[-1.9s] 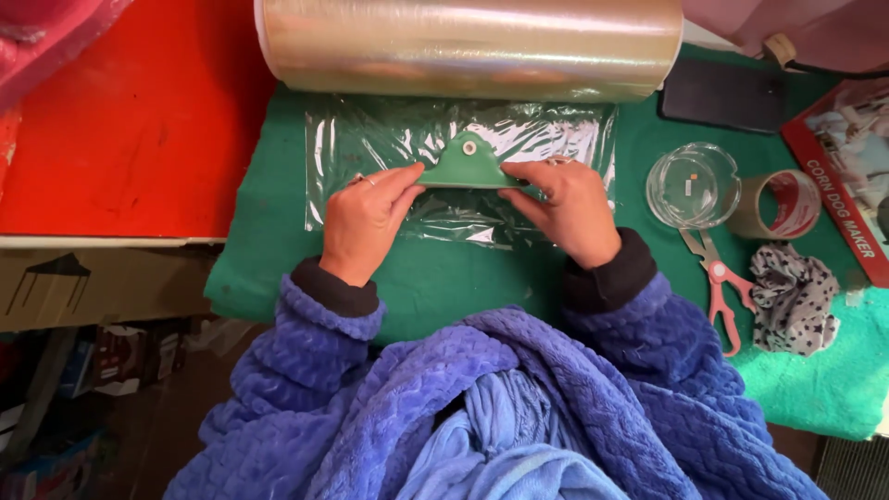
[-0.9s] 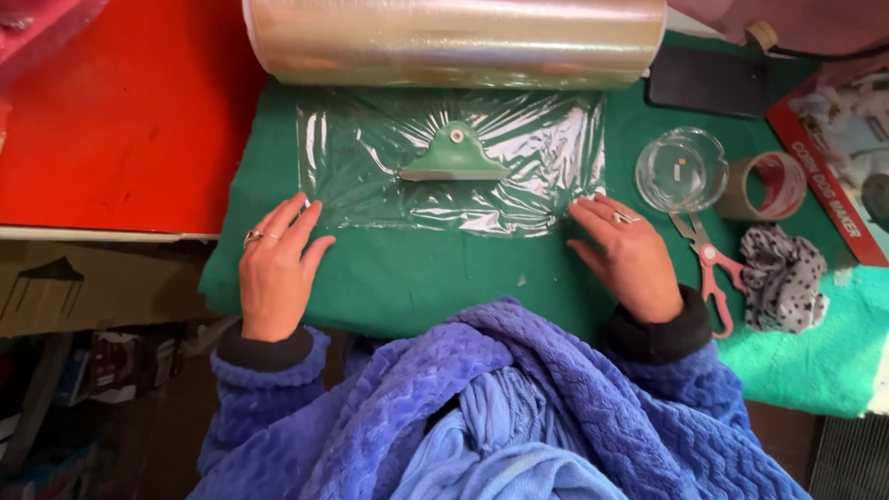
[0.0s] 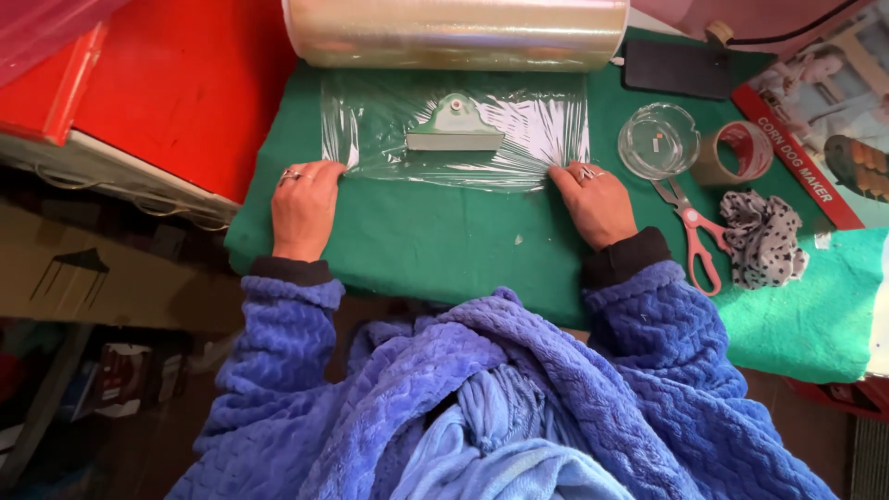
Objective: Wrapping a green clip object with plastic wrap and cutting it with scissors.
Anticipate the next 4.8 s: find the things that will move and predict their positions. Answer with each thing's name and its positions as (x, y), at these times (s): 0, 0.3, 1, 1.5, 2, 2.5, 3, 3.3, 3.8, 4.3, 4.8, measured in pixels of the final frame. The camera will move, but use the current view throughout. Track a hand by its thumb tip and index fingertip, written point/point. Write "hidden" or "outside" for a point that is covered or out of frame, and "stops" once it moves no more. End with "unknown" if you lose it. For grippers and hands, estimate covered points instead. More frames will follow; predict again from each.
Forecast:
sheet of clear plastic wrap: (454, 131) (458, 134) (458, 141) (458, 128) (455, 128) (457, 128) (472, 128) (475, 151) stops
black smartphone: (676, 69) (676, 69) (676, 69) (676, 69) (676, 69) (676, 69) (676, 69) (647, 57) (650, 53) (664, 63) (676, 78)
left hand: (334, 178)/(340, 169) (335, 180)/(346, 169) (327, 185)/(341, 175) (329, 185)/(342, 172) (330, 184)/(342, 171) (326, 185)/(341, 171) (323, 179)/(339, 168) (320, 203)/(333, 192) (318, 213)/(316, 199) (326, 203)/(320, 188) (324, 209)/(318, 192)
right hand: (567, 189)/(555, 171) (568, 186)/(559, 176) (570, 188)/(561, 182) (568, 189)/(559, 180) (565, 188)/(558, 179) (565, 194)/(558, 184) (578, 205)/(571, 195) (637, 68)/(645, 29) (651, 83)/(655, 46) (662, 92)/(681, 40) (672, 106)/(701, 52)

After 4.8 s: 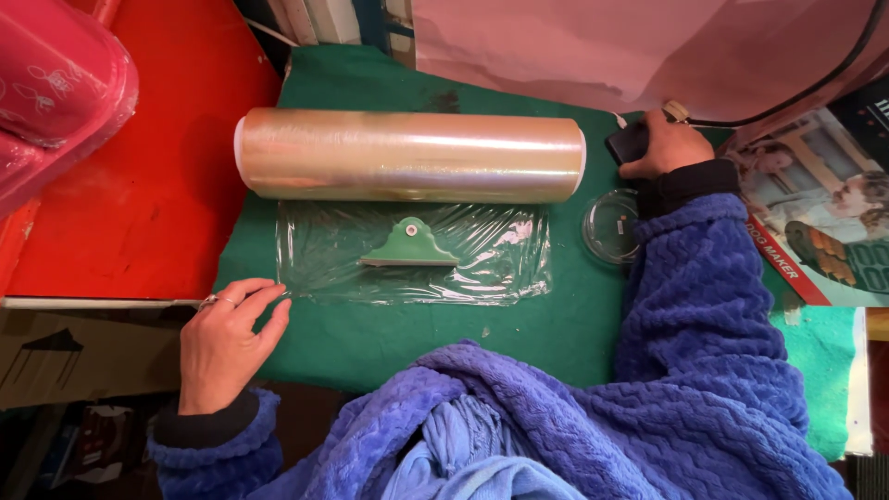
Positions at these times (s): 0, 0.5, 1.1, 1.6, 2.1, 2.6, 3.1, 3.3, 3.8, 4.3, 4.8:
sheet of clear plastic wrap: (414, 254) (414, 254) (414, 254) (414, 254) (414, 254) (414, 254) (414, 254) (414, 254) (414, 254) (414, 254) (398, 238)
left hand: (285, 305)/(279, 290) (289, 301)/(284, 288) (293, 304)/(287, 289) (295, 306)/(288, 291) (294, 308)/(288, 293) (296, 307)/(289, 292) (304, 301)/(299, 287) (308, 298)/(303, 285) (325, 295)/(313, 271) (312, 307)/(295, 272) (286, 287)/(286, 278)
right hand: (626, 172)/(647, 121) (616, 168)/(627, 113) (620, 169)/(615, 110) (619, 170)/(615, 113) (616, 170)/(611, 113) (619, 167)/(620, 108) (682, 179)/(684, 129) (694, 201)/(706, 147) (531, 308)/(519, 261) (532, 295)/(513, 270) (535, 283)/(521, 270)

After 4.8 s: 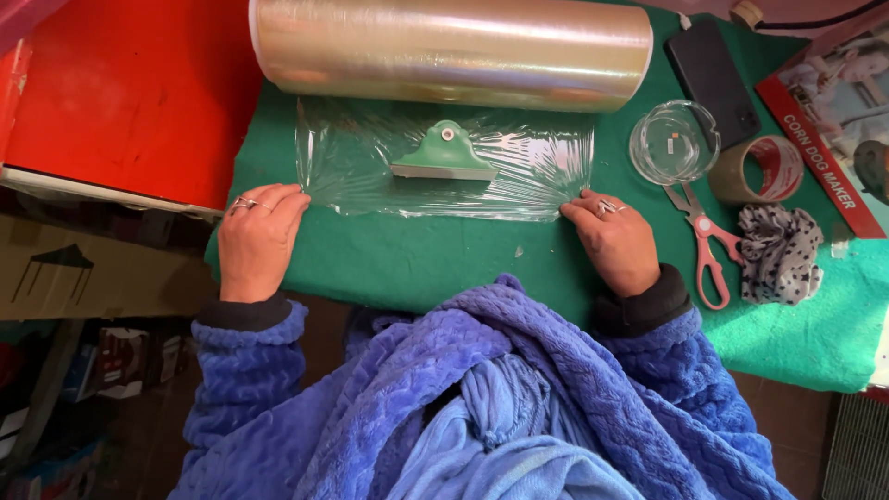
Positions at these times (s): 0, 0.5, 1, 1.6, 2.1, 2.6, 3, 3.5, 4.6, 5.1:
roll of plastic wrap: (450, 51) (450, 51) (450, 51) (450, 51) (450, 51) (450, 51) (450, 51) (455, 58) (456, 22) (459, 21)
sheet of clear plastic wrap: (444, 161) (445, 159) (445, 160) (448, 171) (452, 191) (453, 203) (449, 155) stops
left hand: (305, 209)/(305, 199) (299, 205)/(300, 198) (288, 204)/(297, 198) (292, 223)/(299, 217) (295, 250)/(303, 244) (302, 268)/(309, 255) (408, 276)/(406, 251) (407, 280)/(403, 251) stops
right hand: (579, 224)/(566, 208) (577, 220)/(566, 205) (580, 223)/(567, 208) (585, 237)/(571, 218) (594, 265)/(577, 245) (601, 284)/(583, 261) (556, 232)/(537, 175) (537, 173)/(530, 102) (526, 21)/(549, 17) (533, 19)/(545, 5)

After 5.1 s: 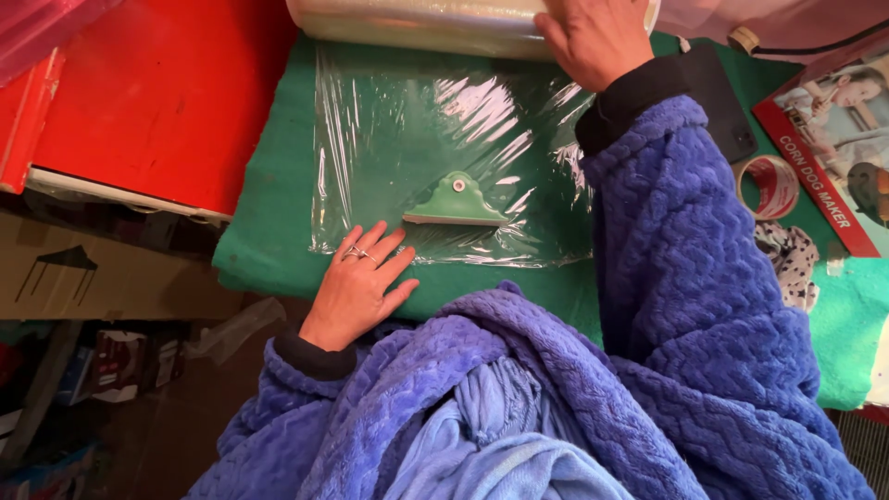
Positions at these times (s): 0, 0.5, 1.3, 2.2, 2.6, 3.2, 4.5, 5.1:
clear glass ashtray: (691, 156) (691, 156) (691, 156) (733, 164) (822, 185) (848, 185) stops
pink-handled scissors: (720, 239) (720, 239) (720, 239) (720, 239) (720, 239) (720, 239) (721, 270) (704, 289)
left hand: (412, 284)/(409, 252) (410, 293)/(408, 260) (454, 250)/(451, 193) (448, 246)/(446, 201) (444, 243)/(440, 200) (467, 267)/(470, 246) (574, 313)/(590, 241) (574, 317)/(588, 248)
right hand: (546, 22)/(559, 9) (584, 63)/(595, 7) (573, 301)/(574, 255) (685, 204)/(688, 197) (761, 222)/(767, 216) (719, 303)/(728, 278) (708, 325)/(715, 287) (702, 327)/(722, 301)

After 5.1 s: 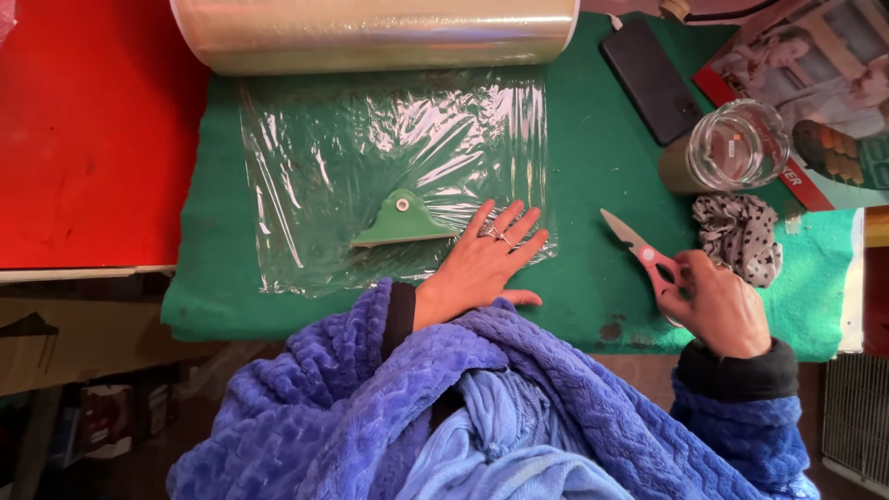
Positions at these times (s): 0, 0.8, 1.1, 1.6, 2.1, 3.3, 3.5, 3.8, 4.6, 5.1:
pink-handled scissors: (647, 257) (648, 155) (620, 136) (605, 122) (593, 118) (576, 112) (572, 116) (576, 116) (585, 113) (598, 102)
left hand: (537, 304)/(539, 232) (538, 305)/(542, 233) (539, 305)/(541, 233) (542, 306)/(546, 233) (542, 306)/(545, 232) (544, 306)/(548, 234) (545, 307)/(549, 234) (545, 307)/(549, 234) (543, 304)/(550, 229) (564, 249)/(555, 180)
right hand: (667, 290)/(682, 261) (645, 197)/(667, 179) (689, 155)/(704, 138) (679, 191)/(689, 175) (689, 138)/(691, 126) (614, 143)/(626, 131) (607, 146)/(618, 128) (609, 147)/(624, 130) (617, 143)/(631, 127) (611, 133)/(625, 121)

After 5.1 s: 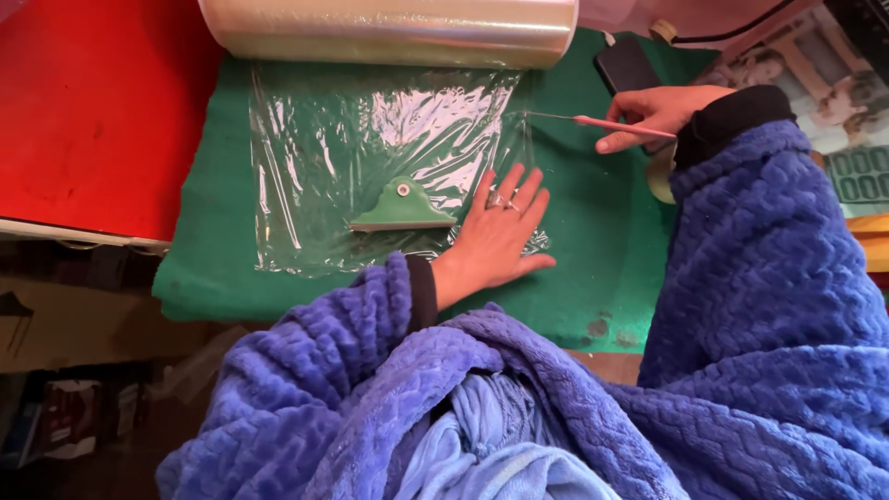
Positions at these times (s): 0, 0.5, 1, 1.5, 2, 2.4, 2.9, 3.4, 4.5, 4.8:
pink-handled scissors: (593, 122) (586, 126) (587, 121) (603, 119) (594, 119) (603, 114) (595, 113) (595, 106) (568, 108) (565, 108)
left hand: (550, 262)/(545, 195) (552, 258)/(538, 185) (551, 257)/(541, 185) (552, 258)/(542, 186) (552, 258)/(542, 187) (552, 258)/(543, 187) (583, 238)/(550, 200) (546, 130)/(522, 126) (525, 122)/(528, 128) (529, 124)/(531, 131)
right hand: (600, 154)/(614, 144) (595, 157)/(607, 143) (597, 152)/(603, 141) (618, 149)/(630, 139) (606, 146)/(607, 139) (617, 146)/(620, 140) (611, 143)/(614, 137) (611, 136)/(613, 132) (582, 133)/(590, 133) (577, 131)/(582, 130)

